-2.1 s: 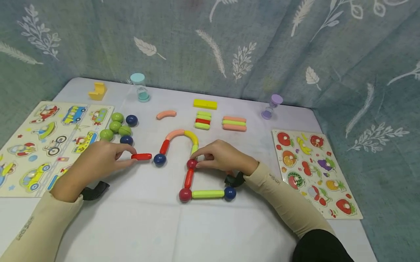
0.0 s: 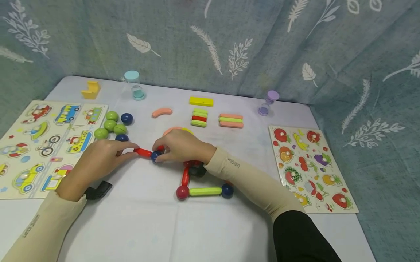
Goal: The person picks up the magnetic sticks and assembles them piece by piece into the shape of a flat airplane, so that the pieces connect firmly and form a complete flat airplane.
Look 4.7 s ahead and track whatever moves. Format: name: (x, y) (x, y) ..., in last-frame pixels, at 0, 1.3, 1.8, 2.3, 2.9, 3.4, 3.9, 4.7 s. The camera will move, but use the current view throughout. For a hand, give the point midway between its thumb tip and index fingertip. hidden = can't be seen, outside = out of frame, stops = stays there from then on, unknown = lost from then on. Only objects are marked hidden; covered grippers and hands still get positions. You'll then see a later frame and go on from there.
dark blue magnetic ball: (122, 138) (122, 138) (152, 134) (155, 133) (134, 137) (123, 154) (126, 154) (127, 154)
left hand: (130, 153) (109, 140) (140, 134) (146, 135) (126, 140) (115, 156) (118, 155) (122, 123)

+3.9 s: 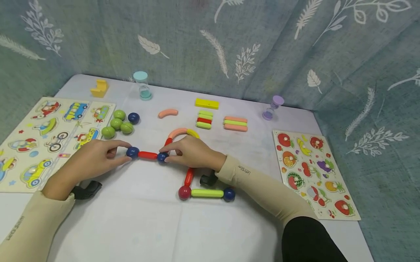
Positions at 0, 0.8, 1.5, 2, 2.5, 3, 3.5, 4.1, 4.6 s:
curved pink magnetic stick: (168, 112) (168, 112) (169, 112) (160, 116) (119, 142) (117, 158) (121, 170) stops
left hand: (125, 154) (130, 122) (164, 111) (154, 117) (114, 143) (110, 160) (116, 161) (126, 154) (126, 151)
right hand: (156, 157) (157, 157) (158, 157) (157, 157) (157, 156) (157, 157) (156, 157) (156, 157) (132, 129)

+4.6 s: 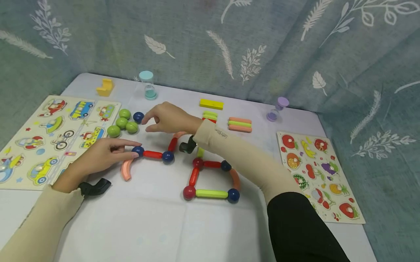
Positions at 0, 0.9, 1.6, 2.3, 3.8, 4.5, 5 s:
dark blue magnetic ball: (138, 117) (146, 122) (145, 175) (139, 187) (131, 181) stops
left hand: (131, 151) (130, 152) (130, 151) (121, 159) (128, 153) (133, 150) (125, 166)
right hand: (137, 128) (138, 123) (139, 175) (132, 188) (143, 189) (179, 196) (205, 150)

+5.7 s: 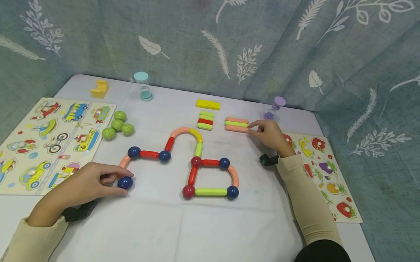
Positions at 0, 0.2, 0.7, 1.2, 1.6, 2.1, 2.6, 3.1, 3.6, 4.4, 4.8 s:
long pink magnetic stick: (237, 129) (237, 129) (235, 131) (234, 127) (192, 149) (153, 182) (146, 187) (143, 187) stops
right hand: (239, 130) (239, 130) (235, 133) (232, 130) (197, 152) (158, 182) (151, 188) (158, 166) (159, 153) (125, 129) (117, 129)

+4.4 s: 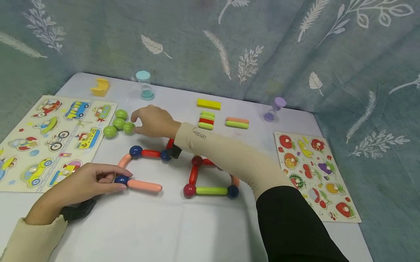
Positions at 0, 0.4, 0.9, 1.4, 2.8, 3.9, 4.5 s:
green magnetic ball: (129, 128) (128, 128) (133, 132) (152, 145) (166, 186) stops
multicolored magnetic stick and ball assembly: (197, 161) (197, 161) (197, 161) (197, 161) (198, 172) (204, 169) (204, 169)
right hand: (126, 128) (119, 128) (125, 131) (145, 146) (155, 157) (180, 137) (202, 126)

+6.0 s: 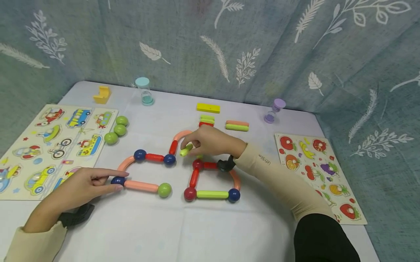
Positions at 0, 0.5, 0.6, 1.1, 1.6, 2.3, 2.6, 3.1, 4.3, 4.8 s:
dark blue magnetic ball: (118, 182) (118, 182) (118, 182) (117, 182) (117, 181) (116, 179) (116, 179) (120, 178) (122, 173) (122, 173)
long pink magnetic stick: (142, 186) (142, 186) (142, 186) (142, 186) (142, 186) (149, 185) (152, 184) (157, 183) hidden hidden
green magnetic ball: (165, 190) (165, 190) (165, 190) (165, 190) (165, 190) (165, 189) (165, 187) (169, 183) stops
short lime green magnetic stick: (186, 150) (166, 175) (165, 175) (166, 174) (167, 174) (168, 172) (168, 172) (171, 169) stops
multicolored magnetic stick and ball assembly: (198, 165) (198, 165) (198, 165) (198, 165) (198, 165) (198, 165) (203, 162) (205, 157) (209, 159) (209, 160)
left hand: (116, 181) (116, 181) (116, 181) (116, 181) (116, 181) (155, 188) (161, 187) stops
right hand: (178, 154) (157, 178) (157, 178) (158, 177) (159, 176) (182, 199) (186, 193) (189, 189) (191, 188) (192, 188)

